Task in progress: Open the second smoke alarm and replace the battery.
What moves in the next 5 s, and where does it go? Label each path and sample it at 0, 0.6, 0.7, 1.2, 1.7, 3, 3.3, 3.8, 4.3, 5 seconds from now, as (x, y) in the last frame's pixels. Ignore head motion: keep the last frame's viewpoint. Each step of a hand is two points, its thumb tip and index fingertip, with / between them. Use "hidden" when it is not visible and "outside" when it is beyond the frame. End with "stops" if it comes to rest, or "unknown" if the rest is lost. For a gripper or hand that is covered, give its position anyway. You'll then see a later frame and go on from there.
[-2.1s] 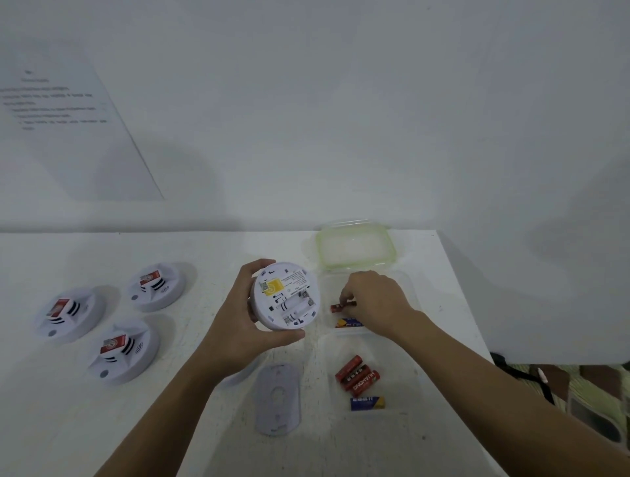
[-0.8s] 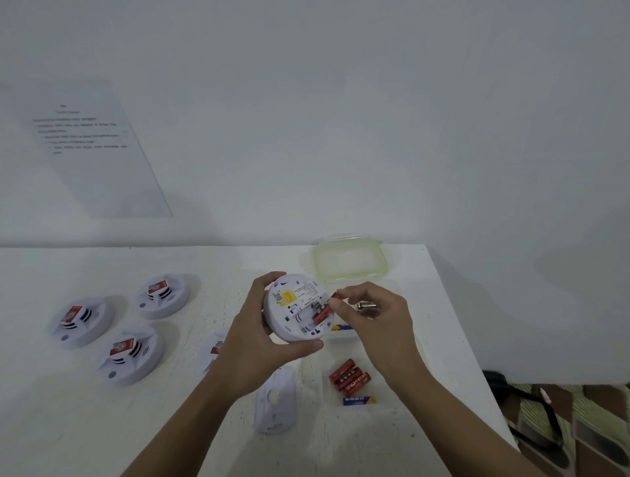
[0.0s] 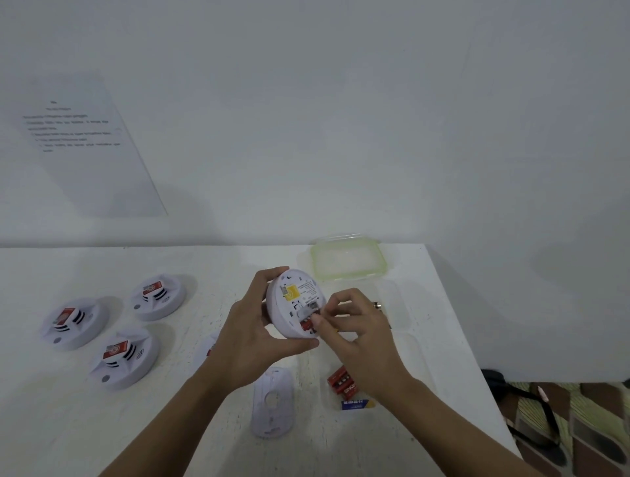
white round smoke alarm: (295, 304) (278, 295) (277, 294) (282, 294) (294, 302) (288, 316) (234, 324) (190, 348) (186, 337) (217, 322)
red AA battery: (308, 324) (291, 308) (289, 308) (294, 305) (308, 316) (296, 339) (249, 340) (202, 363) (202, 352) hidden
blue and yellow AA battery: hidden hidden hidden (335, 315) (320, 287) (301, 321) (244, 330) (197, 353) (197, 343) hidden
white oval cover plate: (273, 402) (273, 402) (273, 402) (273, 402) (273, 402) (273, 402) (273, 402) (270, 405) (258, 354) (220, 319)
left hand: (319, 342)/(293, 275) (297, 333)/(273, 266) (295, 332)/(272, 265) (299, 327)/(277, 266) (315, 336)/(294, 277) (308, 354)/(289, 277) (254, 368)/(232, 291) (206, 393)/(185, 311) (205, 383)/(184, 302) (248, 355)/(226, 284)
right hand: (318, 315)/(309, 317) (332, 328)/(331, 322) (331, 328)/(327, 322) (329, 302)/(328, 303) (333, 281)/(331, 274) (283, 328)/(297, 295) (282, 302)/(282, 303) (260, 409)/(270, 366) (251, 350)/(258, 348) (208, 322)/(221, 295)

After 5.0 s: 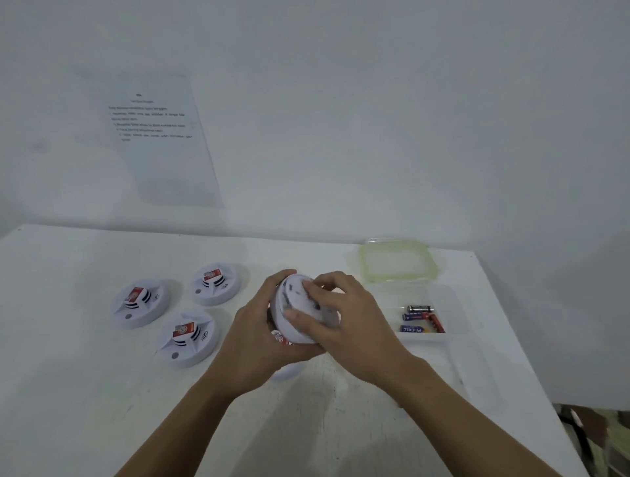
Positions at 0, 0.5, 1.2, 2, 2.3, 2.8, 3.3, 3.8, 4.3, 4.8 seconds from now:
white round smoke alarm: (298, 310) (307, 295) (310, 287) (313, 284) (311, 285) (312, 283) (316, 284) (320, 272) (319, 283) (315, 288)
white oval cover plate: (303, 308) (315, 291) (320, 276) (320, 279) (318, 280) (320, 277) (325, 279) (329, 267) (328, 278) (326, 284)
left hand: (330, 344)/(304, 275) (330, 332)/(305, 260) (332, 324)/(311, 250) (335, 323)/(314, 247) (333, 324)/(313, 248) (337, 319)/(315, 246) (339, 320)/(321, 247) (341, 308)/(321, 234) (340, 316)/(327, 246) (335, 323)/(318, 251)
right hand: (292, 309)/(296, 286) (301, 303)/(303, 272) (304, 283)/(313, 260) (301, 284)/(309, 263) (309, 290)/(315, 260) (309, 287)/(318, 254) (314, 282)/(328, 262) (315, 272)/(326, 252) (311, 273)/(328, 260) (314, 271)/(323, 271)

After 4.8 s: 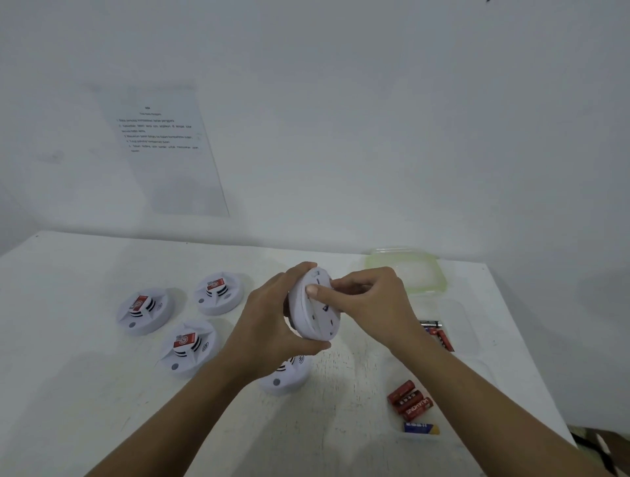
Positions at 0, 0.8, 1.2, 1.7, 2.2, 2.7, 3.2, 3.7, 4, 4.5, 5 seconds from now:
white round smoke alarm: (313, 305) (313, 289) (291, 281) (245, 281) (235, 282) (257, 275) (264, 284) (268, 274) stops
left hand: (333, 342)/(317, 265) (322, 331)/(303, 263) (269, 305)/(261, 266) (239, 296)/(238, 254) (224, 290)/(239, 263) (245, 281)/(256, 254) (254, 296)/(262, 265) (260, 288)/(263, 258) (259, 288)/(264, 257) (259, 288)/(264, 257) (264, 306)/(265, 256)
right hand: (311, 287)/(322, 286) (339, 270)/(323, 260) (315, 282)/(317, 273) (261, 305)/(271, 258) (236, 313)/(251, 269) (266, 306)/(279, 262) (272, 315)/(283, 270) (278, 304)/(289, 262) (277, 304)/(288, 261) (279, 302)/(286, 261) (281, 304)/(292, 263)

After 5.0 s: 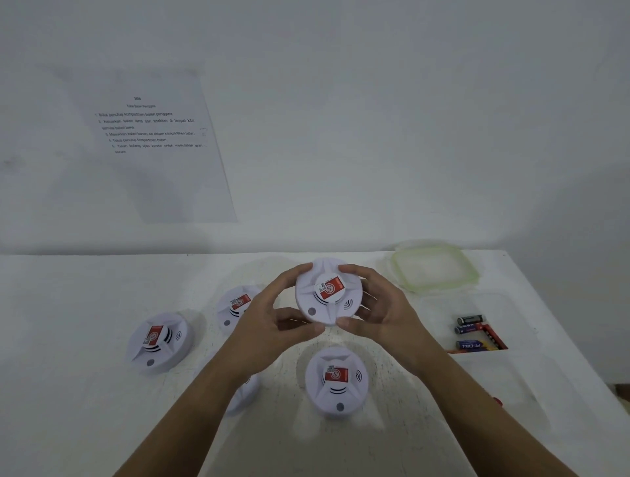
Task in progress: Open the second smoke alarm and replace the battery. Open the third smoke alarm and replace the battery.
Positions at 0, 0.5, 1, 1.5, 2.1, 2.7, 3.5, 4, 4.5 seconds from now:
white round smoke alarm: (329, 291) (329, 296) (328, 302) (329, 291) (327, 296) (325, 310) stops
white round smoke alarm: (232, 383) (232, 383) (232, 383) (232, 383) (232, 383) (232, 383) (232, 383) (223, 382) (234, 359)
left hand: (323, 328)/(314, 269) (331, 331)/(315, 271) (328, 339)/(316, 280) (331, 324)/(315, 266) (327, 327)/(313, 273) (327, 325)/(319, 301) (258, 336)/(255, 326) (223, 406)/(226, 364) (234, 374)/(234, 334)
right hand: (339, 322)/(342, 274) (338, 328)/(342, 279) (337, 335)/(340, 285) (338, 319)/(343, 271) (332, 322)/(338, 277) (329, 324)/(328, 299) (300, 326)/(294, 311) (231, 409)/(235, 354) (241, 391)/(254, 325)

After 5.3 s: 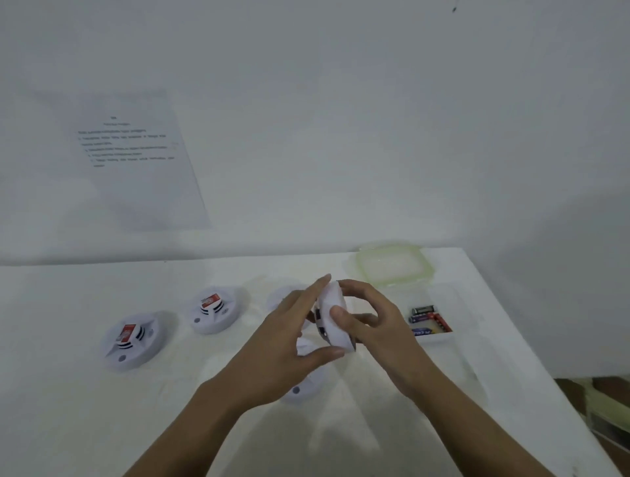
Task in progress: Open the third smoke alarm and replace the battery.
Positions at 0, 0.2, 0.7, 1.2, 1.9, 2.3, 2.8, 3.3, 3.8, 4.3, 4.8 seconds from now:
white round smoke alarm: (335, 316) (366, 308) (393, 314) (383, 338) (366, 342) (367, 342) (344, 350) (293, 344) (302, 348) (350, 328) (365, 320)
white oval cover plate: hidden (363, 307) (376, 311) (368, 332) (358, 333) (358, 333) (350, 339) (350, 342) (351, 390) (357, 402) (357, 402)
dark blue and red AA battery: hidden hidden hidden hidden hidden hidden hidden (310, 362) (318, 367) (369, 347) (382, 336)
left hand: (345, 344)/(334, 275) (372, 337)/(359, 274) (415, 356)/(383, 273) (407, 384)/(378, 301) (387, 388)/(371, 303) (396, 391)/(370, 299) (374, 392)/(356, 311) (317, 392)/(288, 311) (323, 397)/(297, 312) (371, 378)/(347, 298) (385, 363)/(361, 293)
right hand: (335, 306)/(335, 284) (370, 296)/(361, 277) (391, 310)/(401, 286) (372, 339)/(385, 302) (370, 350)/(370, 314) (368, 346)/(367, 308) (361, 349)/(359, 321) (351, 347)/(352, 303) (340, 379)/(335, 352) (439, 316)/(447, 306) (422, 335)/(419, 329)

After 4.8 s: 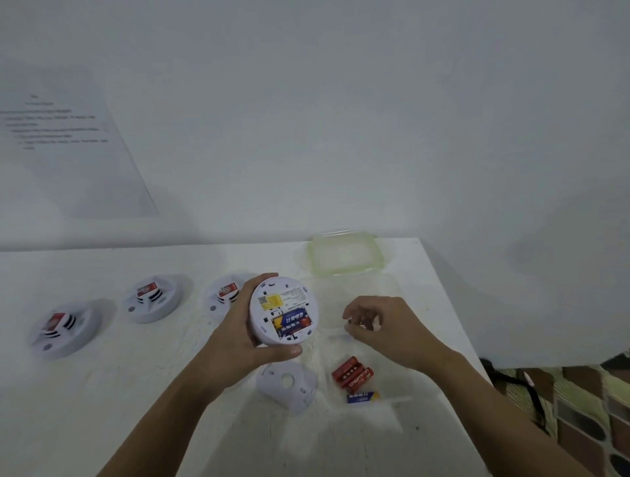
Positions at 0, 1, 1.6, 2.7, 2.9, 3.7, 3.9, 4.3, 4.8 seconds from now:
white round smoke alarm: (283, 311) (306, 315) (318, 316) (323, 332) (332, 337) (329, 332) (333, 331) (330, 333) (335, 340)
dark blue and red AA battery: (294, 327) (319, 331) (329, 333) (382, 370) (380, 381) (367, 392) stops
left hand: (298, 354)/(282, 282) (328, 358)/(307, 284) (340, 356)/(315, 282) (341, 377)/(320, 302) (351, 382)/(333, 306) (349, 381)/(326, 301) (354, 377)/(329, 300) (350, 380)/(329, 304) (355, 380)/(339, 301)
right hand: (349, 326)/(345, 320) (312, 339)/(326, 326) (323, 325)/(335, 324) (377, 350)/(385, 353) (374, 359)/(381, 357) (368, 326)/(370, 332) (344, 340)/(352, 327) (332, 352)/(348, 333) (341, 357)/(341, 343)

